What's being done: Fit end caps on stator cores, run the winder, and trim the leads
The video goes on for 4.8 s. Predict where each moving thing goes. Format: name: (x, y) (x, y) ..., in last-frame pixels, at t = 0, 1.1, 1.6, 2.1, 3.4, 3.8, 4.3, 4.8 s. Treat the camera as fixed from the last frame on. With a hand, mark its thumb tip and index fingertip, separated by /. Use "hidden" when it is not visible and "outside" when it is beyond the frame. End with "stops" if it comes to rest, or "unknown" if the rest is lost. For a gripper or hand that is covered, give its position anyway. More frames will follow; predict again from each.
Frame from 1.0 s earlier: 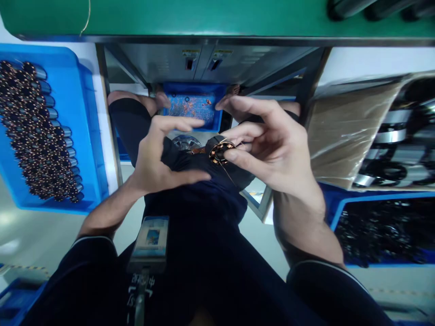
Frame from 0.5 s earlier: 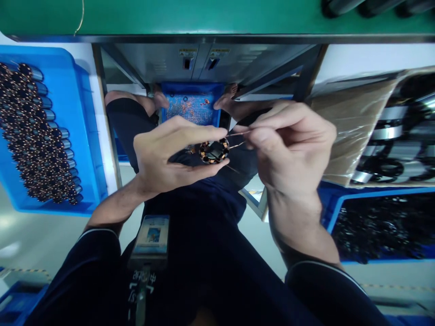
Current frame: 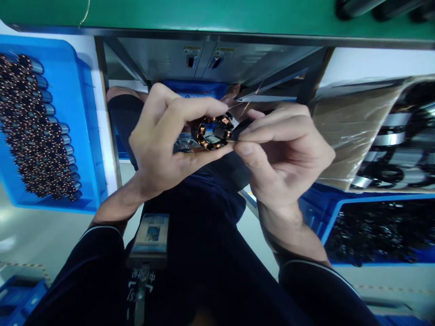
copper-wound stator core: (213, 131) (215, 146) (217, 171) (209, 168) (166, 45) outside stops
left hand: (250, 145)/(230, 115) (208, 138)/(208, 146) (230, 196)/(240, 175) (220, 179)/(227, 165) (176, 66)/(170, 61) outside unknown
right hand: (221, 155)/(219, 140) (220, 158)/(228, 156) (240, 176)/(257, 153) (224, 185)/(259, 185) unknown

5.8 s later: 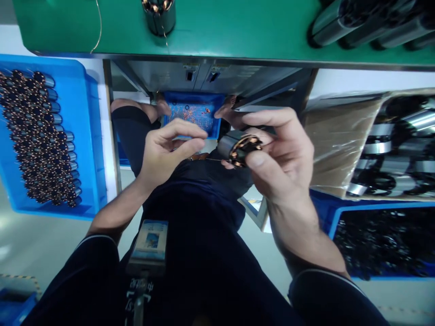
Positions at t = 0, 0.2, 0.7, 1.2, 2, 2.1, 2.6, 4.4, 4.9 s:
copper-wound stator core: (239, 149) (224, 156) (221, 160) (215, 157) (211, 150) (212, 149) (216, 157) (233, 178) (228, 172)
left hand: (212, 143)/(205, 140) (231, 157)/(222, 152) (216, 161)/(210, 160) (227, 179)/(225, 134) (237, 181)/(221, 134) (244, 176)/(220, 133) (230, 157)/(232, 142) (238, 188)/(237, 184) (221, 178)/(241, 191)
right hand: (239, 152)/(240, 123) (214, 173)/(228, 129) (213, 175)/(221, 136) (208, 171)/(222, 125) (231, 166)/(234, 154) (231, 166)/(238, 152) (224, 150)/(215, 147) (233, 191)/(244, 192) (238, 181)/(247, 191)

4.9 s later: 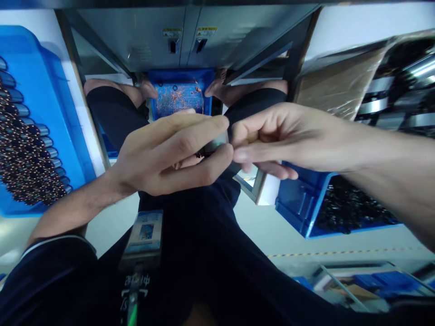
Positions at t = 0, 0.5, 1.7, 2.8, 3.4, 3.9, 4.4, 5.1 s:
copper-wound stator core: (215, 143) outside outside stops
copper-wound stator core: hidden hidden (244, 95) hidden (244, 117) (212, 128) (193, 121) (185, 107)
left hand: (209, 152)/(231, 162) outside (237, 145)/(242, 50) (207, 106)/(201, 115) (196, 115)/(195, 129) (218, 153)/(229, 90) (210, 137)/(218, 105) (232, 117)/(215, 92)
right hand: (226, 151)/(239, 163) (250, 133)/(247, 133) (232, 106)/(223, 72) (267, 133)/(280, 78) (230, 149)/(238, 101) (197, 157)/(215, 87) (243, 85)/(245, 92) (227, 110)/(214, 100)

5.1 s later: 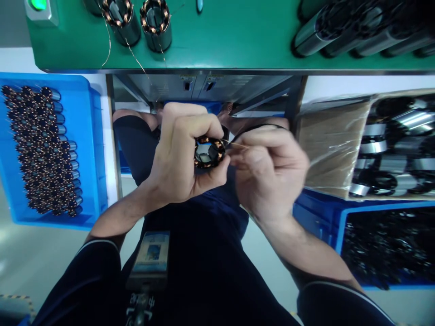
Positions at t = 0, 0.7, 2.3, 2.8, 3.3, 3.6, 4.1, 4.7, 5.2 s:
copper-wound stator core: (208, 152) (206, 157) (211, 173) (215, 176) (198, 180) (162, 172) (120, 174) (155, 156) (180, 159)
blue-handled wire cutters: (200, 5) (200, 5) (200, 5) (200, 5) (200, 5) (200, 5) outside (206, 170) (214, 167)
left hand: (241, 159)/(229, 141) (223, 153)/(220, 157) (216, 180)/(225, 175) (214, 186)/(227, 177) (199, 183)/(202, 172) (170, 177)/(163, 176) (130, 172)/(125, 175) (176, 155)/(155, 161) (198, 158)/(179, 163)
right hand: (237, 151)/(225, 140) (212, 168)/(223, 162) (265, 146)/(262, 155) (247, 177)/(273, 177) (233, 180)/(246, 193) (241, 36)/(233, 32) unknown

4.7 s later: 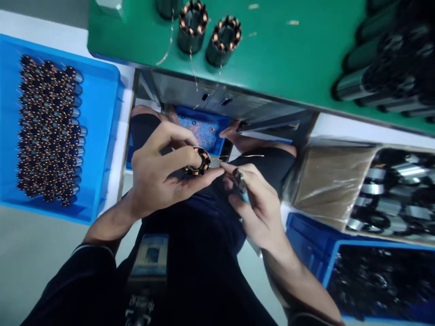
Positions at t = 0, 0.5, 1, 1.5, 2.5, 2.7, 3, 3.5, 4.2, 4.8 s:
copper-wound stator core: (192, 27) (192, 27) (192, 27) (192, 27) (192, 27) (192, 27) (192, 27) (188, 32) (214, 160) (217, 164)
copper-wound stator core: (197, 162) (219, 169) (207, 164) (208, 144) (146, 134) (77, 119) (74, 122) hidden hidden hidden
blue-handled wire cutters: (241, 185) (249, 183) (234, 175) (226, 163) (226, 153) (216, 160) (212, 167) (203, 174) (244, 173) (246, 174)
left hand: (220, 166)/(199, 168) (238, 172)/(219, 174) (222, 162)/(207, 168) (211, 142)/(202, 151) (146, 130)/(146, 138) (94, 116)/(87, 123) (97, 114)/(81, 124) (197, 59)/(185, 29) (239, 174)/(220, 169) (243, 172)/(224, 171)
right hand: (230, 194)/(217, 167) (235, 189)/(219, 167) (221, 178)/(208, 164) (217, 165)/(220, 140) (212, 159)/(211, 147) (207, 164)/(205, 154) (203, 172)/(201, 159) (195, 178)/(191, 164) (232, 182)/(225, 149) (229, 178)/(218, 156)

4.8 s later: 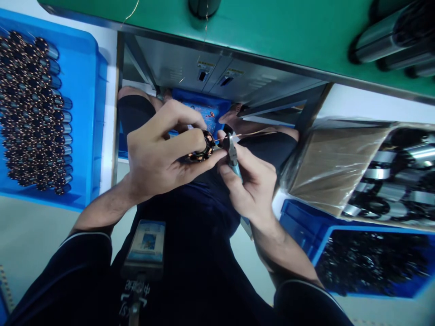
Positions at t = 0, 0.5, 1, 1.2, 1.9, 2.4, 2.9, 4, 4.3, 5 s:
copper-wound stator core: (200, 146) (205, 123) (214, 123) (189, 108) (56, 92) hidden hidden hidden hidden hidden
copper-wound stator core: outside outside outside outside outside outside (194, 127) (206, 119) stops
blue-handled wire cutters: (233, 157) (224, 151) (225, 149) (214, 134) (201, 152) (193, 161) (229, 152) (219, 149) (219, 148) (222, 146)
left hand: (229, 154)/(207, 154) (219, 125)/(199, 128) (223, 129)/(209, 130) (195, 109)/(186, 114) (67, 88)/(52, 89) outside (219, 150)/(208, 137) (215, 120)/(205, 130) (221, 122)/(208, 132) (224, 120)/(202, 132)
right hand: (217, 162)/(206, 139) (212, 154)/(214, 123) (213, 150)/(213, 122) (208, 150)/(206, 122) (198, 161)/(196, 139) (193, 170)/(181, 148) (219, 165)/(208, 129) (207, 153)/(211, 118) (202, 151)/(212, 115) (208, 151)/(211, 118)

